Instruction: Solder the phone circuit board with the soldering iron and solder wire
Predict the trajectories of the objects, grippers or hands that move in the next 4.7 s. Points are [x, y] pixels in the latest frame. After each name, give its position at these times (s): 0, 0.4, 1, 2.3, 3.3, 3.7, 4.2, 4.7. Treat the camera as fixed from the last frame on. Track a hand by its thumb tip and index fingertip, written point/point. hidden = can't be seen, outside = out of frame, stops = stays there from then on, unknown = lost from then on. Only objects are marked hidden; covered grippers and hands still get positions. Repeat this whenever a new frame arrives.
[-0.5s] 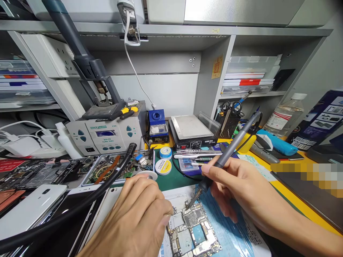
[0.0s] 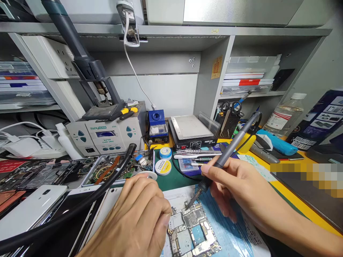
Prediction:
left hand: [159, 208]/[167, 220] [163, 213]/[168, 225] [161, 210]/[170, 222] [162, 212]/[170, 220] [169, 210]/[176, 220] [167, 207]/[175, 215] [164, 206]/[171, 217] [165, 207]/[170, 218]
right hand: [197, 164]/[207, 180] [197, 163]/[209, 179] [196, 165]/[207, 180] [198, 166]/[209, 181] [198, 165]/[208, 181] [201, 165]/[214, 184] [200, 163]/[213, 178] [203, 167]/[212, 180]

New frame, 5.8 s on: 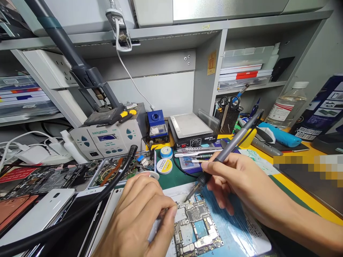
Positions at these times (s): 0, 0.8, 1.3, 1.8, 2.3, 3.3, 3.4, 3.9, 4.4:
left hand: [164, 206]/[172, 215] [186, 209]/[175, 206] [164, 207]/[171, 215] [165, 205]/[173, 214] stops

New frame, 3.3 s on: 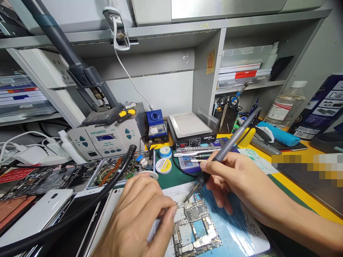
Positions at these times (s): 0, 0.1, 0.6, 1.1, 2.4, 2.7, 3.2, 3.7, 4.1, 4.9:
grey soldering iron: [223, 153] [223, 153] [223, 153] [223, 153] [230, 149] [231, 150] [231, 150] [230, 149] [230, 151] [228, 152]
thin solder wire: [180, 205] [180, 205] [180, 205] [180, 204] [187, 199] [187, 199] [187, 199] [187, 199] [187, 201] [188, 204]
left hand: [165, 206]/[171, 216] [165, 206]/[172, 216] [164, 205]/[172, 215] [165, 205]/[172, 215] [174, 206]/[183, 209] [174, 204]/[182, 210] [176, 203]/[182, 209] [175, 206]/[182, 210] [174, 209]/[181, 212] [176, 204]/[183, 211]
right hand: [197, 167]/[209, 177] [196, 167]/[209, 178] [197, 166]/[209, 179] [196, 164]/[209, 179] [205, 160]/[219, 179] [205, 160]/[216, 177] [206, 161]/[216, 177] [206, 162]/[216, 177] [207, 161]/[218, 177] [204, 164]/[220, 178]

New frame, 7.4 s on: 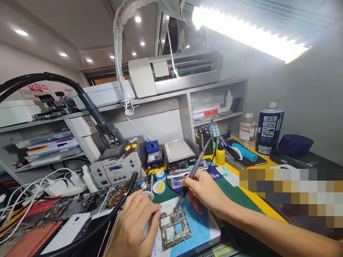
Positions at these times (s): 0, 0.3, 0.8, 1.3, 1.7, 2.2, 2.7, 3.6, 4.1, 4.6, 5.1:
grey soldering iron: [193, 173] [192, 176] [202, 180] [203, 184] [203, 185] [206, 179] [205, 183] [203, 186] [201, 191] [205, 189] [207, 181]
left hand: [153, 213]/[160, 212] [154, 214]/[161, 213] [155, 213]/[160, 212] [154, 215]/[159, 215] [155, 218]/[161, 219] [156, 214]/[161, 216] [155, 215]/[160, 217] [155, 215]/[159, 219] [155, 214]/[159, 219] [155, 214]/[159, 220] [157, 213]/[162, 217]
right hand: [177, 178]/[178, 187] [177, 175]/[181, 188] [189, 193]/[193, 197] [189, 193]/[197, 202] [189, 193]/[196, 203] [185, 189]/[191, 201] [183, 193]/[189, 199] [181, 194]/[188, 201] [181, 197]/[187, 203] [184, 196]/[188, 200] [186, 189]/[194, 205]

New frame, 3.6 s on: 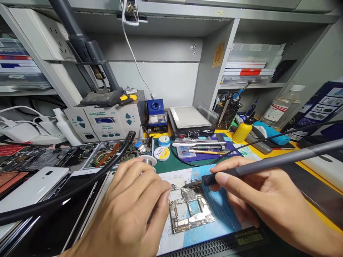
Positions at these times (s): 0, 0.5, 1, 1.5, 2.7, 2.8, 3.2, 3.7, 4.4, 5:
grey soldering iron: [258, 166] [255, 173] [258, 171] [259, 160] [261, 160] [260, 161] [259, 164] [258, 167] [259, 173] [259, 178]
left hand: [164, 190]/[169, 197] [163, 188]/[169, 196] [164, 189]/[170, 197] [166, 188]/[173, 194] [167, 189]/[174, 194] [167, 188]/[174, 195] [170, 187]/[177, 191] [168, 187]/[176, 193] [168, 186]/[175, 192] [168, 188]/[174, 196]
right hand: [212, 171]/[216, 180] [213, 175]/[215, 183] [216, 173]/[215, 179] [216, 164]/[220, 185] [217, 169]/[224, 180] [214, 172]/[221, 180] [212, 179]/[219, 183] [211, 177]/[217, 183] [216, 174]/[216, 184] [215, 179]/[213, 184]

